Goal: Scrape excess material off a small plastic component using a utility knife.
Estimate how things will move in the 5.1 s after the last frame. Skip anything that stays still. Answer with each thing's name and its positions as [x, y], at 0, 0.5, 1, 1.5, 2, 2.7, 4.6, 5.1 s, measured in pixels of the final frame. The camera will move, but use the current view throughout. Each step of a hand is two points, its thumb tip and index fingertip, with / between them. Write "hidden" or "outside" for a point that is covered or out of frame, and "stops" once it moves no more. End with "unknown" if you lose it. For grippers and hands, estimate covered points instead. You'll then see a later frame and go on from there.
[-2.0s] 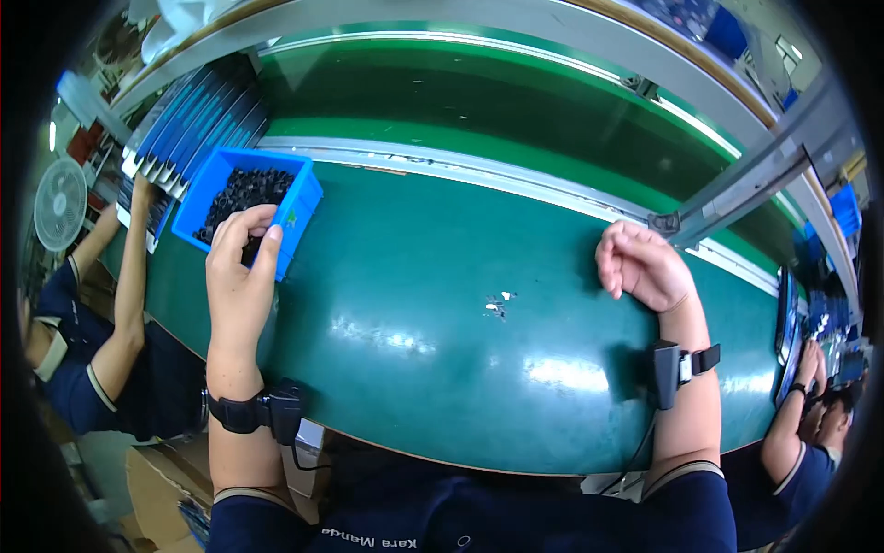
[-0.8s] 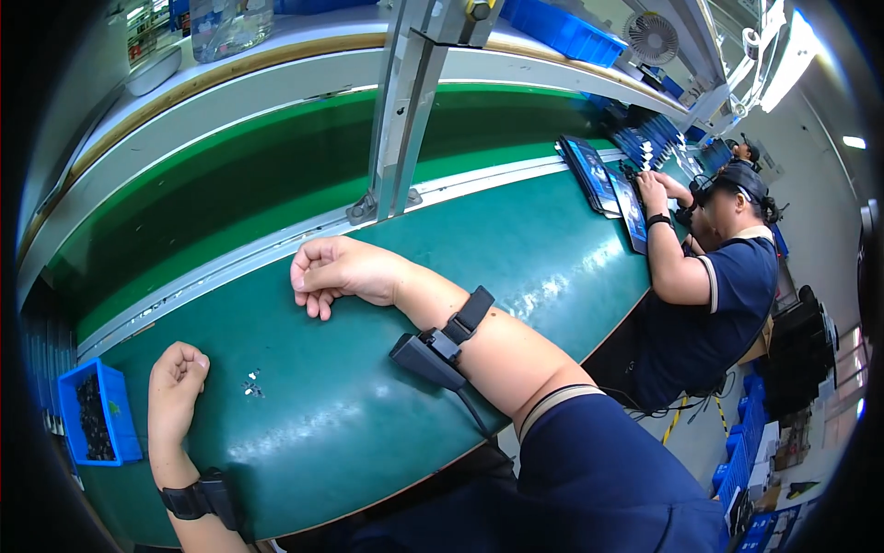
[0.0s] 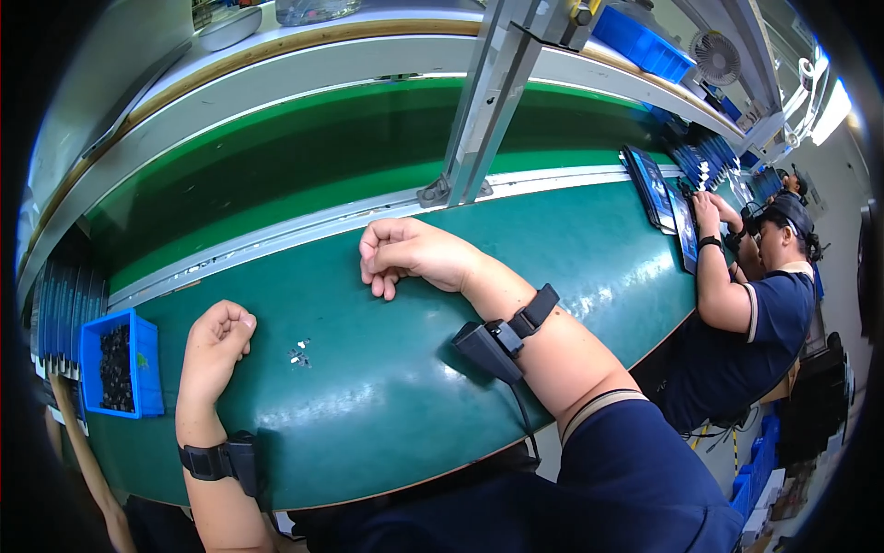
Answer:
utility knife with white taped handle: hidden hidden hidden hidden hidden hidden [198, 253] [186, 283]
left hand: [249, 320]/[248, 327] [258, 315]/[256, 323] [275, 309]/[274, 314] [288, 322]/[283, 327] [306, 330]/[301, 329] [308, 326]/[302, 327] [291, 334]/[287, 333] [291, 336]/[282, 325]

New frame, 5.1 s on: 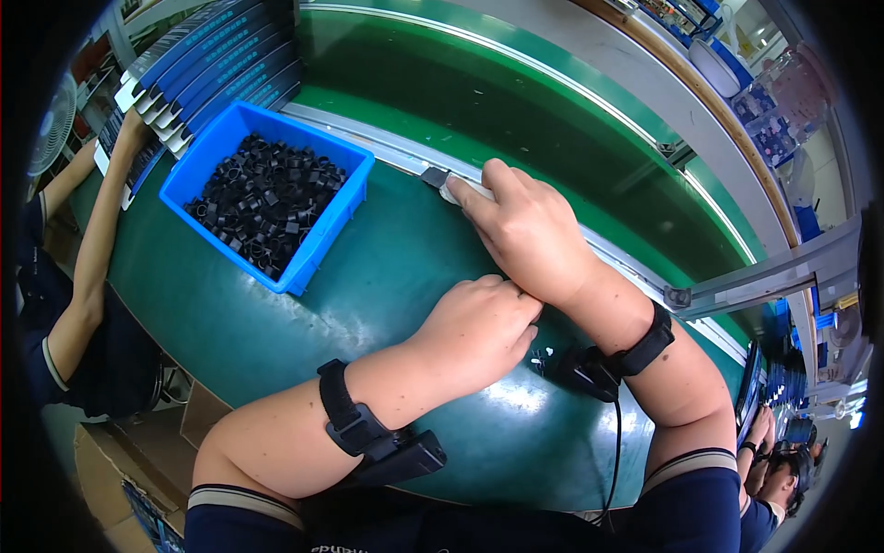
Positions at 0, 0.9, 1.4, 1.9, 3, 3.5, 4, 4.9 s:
blue bin of black plastic parts: [267, 196] [267, 196] [267, 196] [267, 196] [242, 243] [244, 242] [244, 236] [250, 230]
utility knife with white taped handle: [449, 187] [452, 184] [448, 181] [502, 171] [438, 229] [442, 235] [587, 361] [482, 152]
right hand: [482, 215]/[461, 184] [477, 212]/[465, 181] [472, 206]/[464, 179] [504, 181]/[496, 167] [385, 193]/[377, 175] [395, 202]/[401, 199] [532, 336]/[535, 333] [500, 145]/[497, 138]

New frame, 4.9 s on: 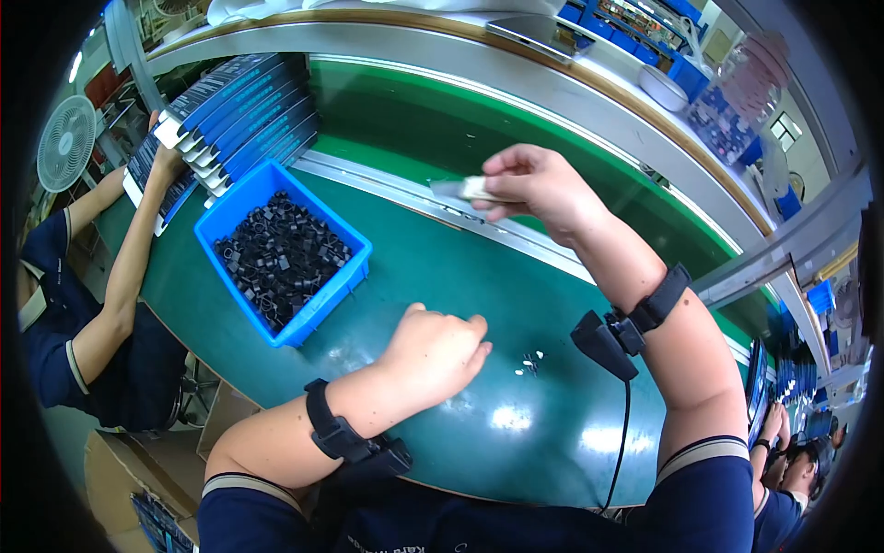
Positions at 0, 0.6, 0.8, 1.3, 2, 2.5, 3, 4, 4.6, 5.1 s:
utility knife with white taped handle: [472, 188] [349, 159] [352, 164] [437, 188] [534, 212] [562, 225] [558, 233] [528, 229] [553, 237] [551, 231]
small wooden stick: hidden hidden hidden hidden hidden [519, 228] [519, 228] [486, 215] [536, 280] [548, 358]
left hand: [484, 348]/[459, 350] [488, 359]/[477, 351] [488, 359]/[476, 351] [484, 357]/[467, 355] [479, 357]/[460, 354] [477, 356]/[456, 354] [477, 355]/[456, 353] [488, 216]/[487, 200] [520, 282]/[522, 276] [530, 334]/[536, 328]
right hand: [486, 181]/[484, 175] [356, 155]/[352, 152] [367, 161]/[362, 161] [451, 189]/[441, 189] [548, 208]/[542, 197] [579, 219]/[574, 215] [570, 227]/[563, 224] [540, 225]/[532, 220] [567, 237]/[559, 227] [567, 234]/[559, 218]

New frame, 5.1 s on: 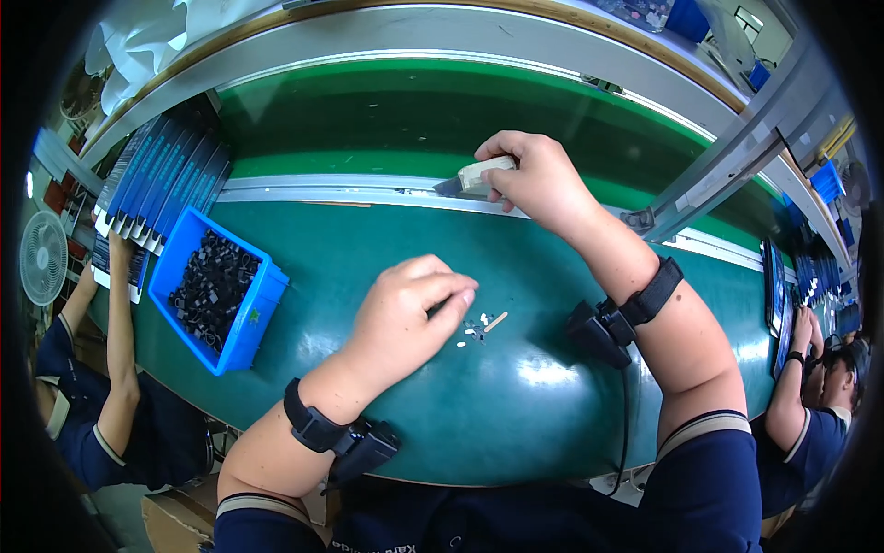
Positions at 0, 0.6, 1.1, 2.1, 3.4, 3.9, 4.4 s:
utility knife with white taped handle: [474, 177] [458, 166] [457, 168] [438, 175] [470, 221] [508, 284] [499, 196]
white plastic scrap: hidden hidden hidden [408, 193] [438, 250] [476, 332] [476, 332]
left hand: [468, 300]/[475, 292] [389, 201]/[388, 200] [387, 197]/[388, 199] [387, 199]/[390, 196] [386, 198]/[386, 198] [389, 197]/[386, 197] [363, 196]/[370, 187]
right hand: [492, 174]/[481, 160] [473, 152]/[462, 143] [472, 153]/[462, 146] [454, 165]/[448, 162] [493, 201]/[482, 196] [530, 282]/[516, 266] [529, 184]/[532, 178]

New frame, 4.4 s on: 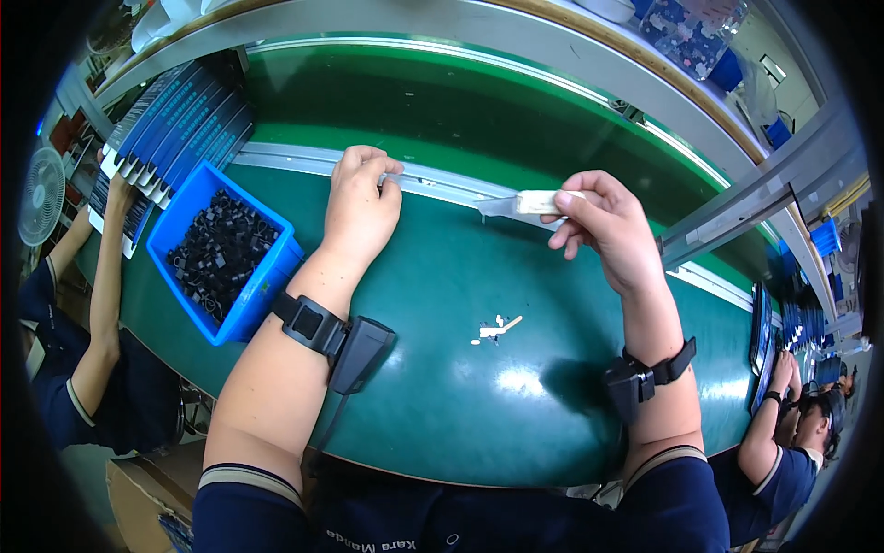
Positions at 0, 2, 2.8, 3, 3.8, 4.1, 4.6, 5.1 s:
utility knife with white taped handle: [530, 203] [477, 160] [468, 170] [465, 170] [462, 165] stops
right hand: [562, 197]/[563, 192] [491, 153]/[491, 139] [485, 163]/[490, 152] [484, 162]/[489, 154] [478, 158]/[482, 147] stops

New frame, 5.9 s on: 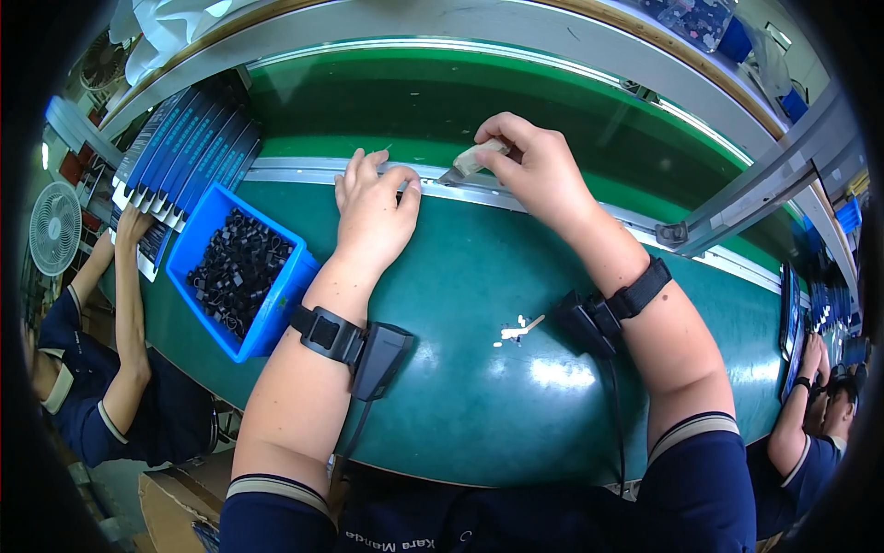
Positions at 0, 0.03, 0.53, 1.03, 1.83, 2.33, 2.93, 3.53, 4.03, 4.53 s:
utility knife with white taped handle: [471, 162] [471, 162] [467, 164] [463, 163] [458, 163] [447, 155] [440, 156] [444, 152] [449, 152] [497, 209]
right hand: [484, 155]/[483, 140] [481, 155]/[481, 139] [482, 153]/[484, 145] [478, 155]/[481, 145] [475, 152]/[478, 146] [461, 139]/[460, 137] [455, 134]/[453, 133] [457, 132]/[454, 132] [466, 132]/[464, 132] [520, 187]/[516, 183]

